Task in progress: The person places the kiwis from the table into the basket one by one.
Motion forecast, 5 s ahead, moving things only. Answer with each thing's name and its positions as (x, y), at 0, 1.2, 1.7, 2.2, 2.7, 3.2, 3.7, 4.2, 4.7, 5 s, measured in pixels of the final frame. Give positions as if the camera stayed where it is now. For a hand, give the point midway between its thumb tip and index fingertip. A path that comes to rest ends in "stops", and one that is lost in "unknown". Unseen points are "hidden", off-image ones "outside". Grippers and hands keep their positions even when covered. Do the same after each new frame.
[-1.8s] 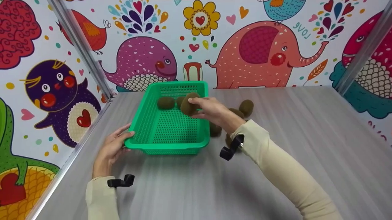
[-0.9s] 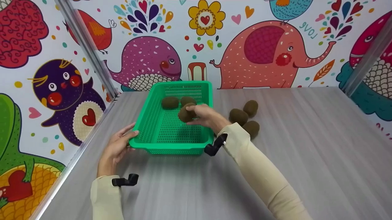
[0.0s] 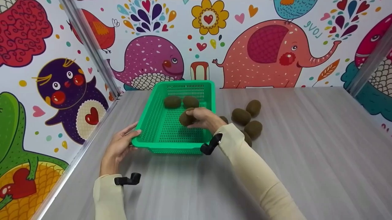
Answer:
brown kiwi: (188, 117) (177, 110) stops
right hand: (189, 114) (189, 111) (199, 113) (215, 118) (234, 121) (238, 127) (238, 134) (238, 139) (238, 141) (236, 137)

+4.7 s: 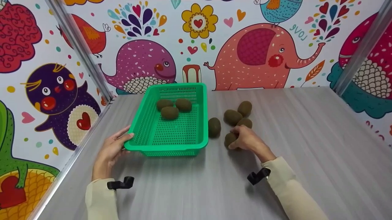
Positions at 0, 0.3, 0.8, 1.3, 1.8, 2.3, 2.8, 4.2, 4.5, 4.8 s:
brown kiwi: (232, 141) (231, 137) (230, 132) (227, 129) (224, 127) (216, 124) (207, 114) (178, 110) (181, 113) (184, 113)
right hand: (230, 142) (228, 137) (228, 131) (225, 128) (225, 126) (217, 124) (207, 114) (180, 106) (183, 109) (185, 110)

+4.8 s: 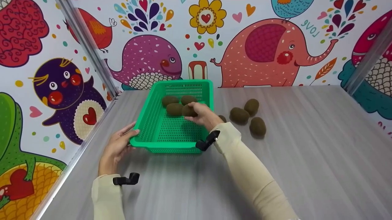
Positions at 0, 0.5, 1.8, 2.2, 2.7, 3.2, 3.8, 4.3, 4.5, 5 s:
right hand: (191, 108) (194, 110) (194, 105) (202, 107) (216, 112) (228, 110) (240, 106) (249, 104) (251, 104) (257, 107)

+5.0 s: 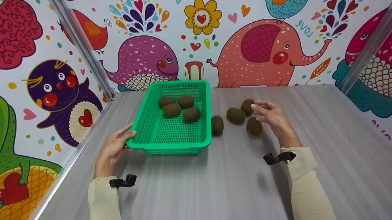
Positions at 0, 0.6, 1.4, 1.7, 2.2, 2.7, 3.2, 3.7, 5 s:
brown kiwi: (254, 126) (254, 126) (254, 126) (253, 127) (252, 127) (254, 124) (253, 120) (249, 117) (231, 113)
right hand: (253, 106) (257, 112) (255, 121) (254, 123) (252, 125) (254, 123) (253, 119) (249, 116) (232, 111)

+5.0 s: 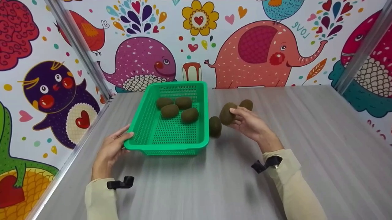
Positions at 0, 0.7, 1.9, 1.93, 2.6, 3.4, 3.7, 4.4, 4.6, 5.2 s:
brown kiwi: (228, 114) (213, 113) (180, 98) (179, 98) (166, 105) (171, 114) (173, 117) (160, 121) stops
right hand: (229, 111) (215, 108) (180, 95) (179, 95) (168, 101) (173, 110) (174, 114) (176, 117) (177, 117) (190, 113)

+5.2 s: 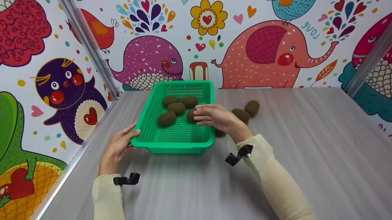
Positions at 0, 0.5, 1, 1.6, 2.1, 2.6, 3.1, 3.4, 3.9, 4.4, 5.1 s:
brown kiwi: (220, 131) (220, 131) (220, 131) (220, 131) (220, 131) (223, 127) (221, 126) (222, 127) (222, 126) (224, 119) (228, 110)
right hand: (196, 112) (208, 110) (221, 108) (229, 113) (227, 120) (223, 122) (222, 123) (222, 123) (223, 123) (225, 118) (228, 110)

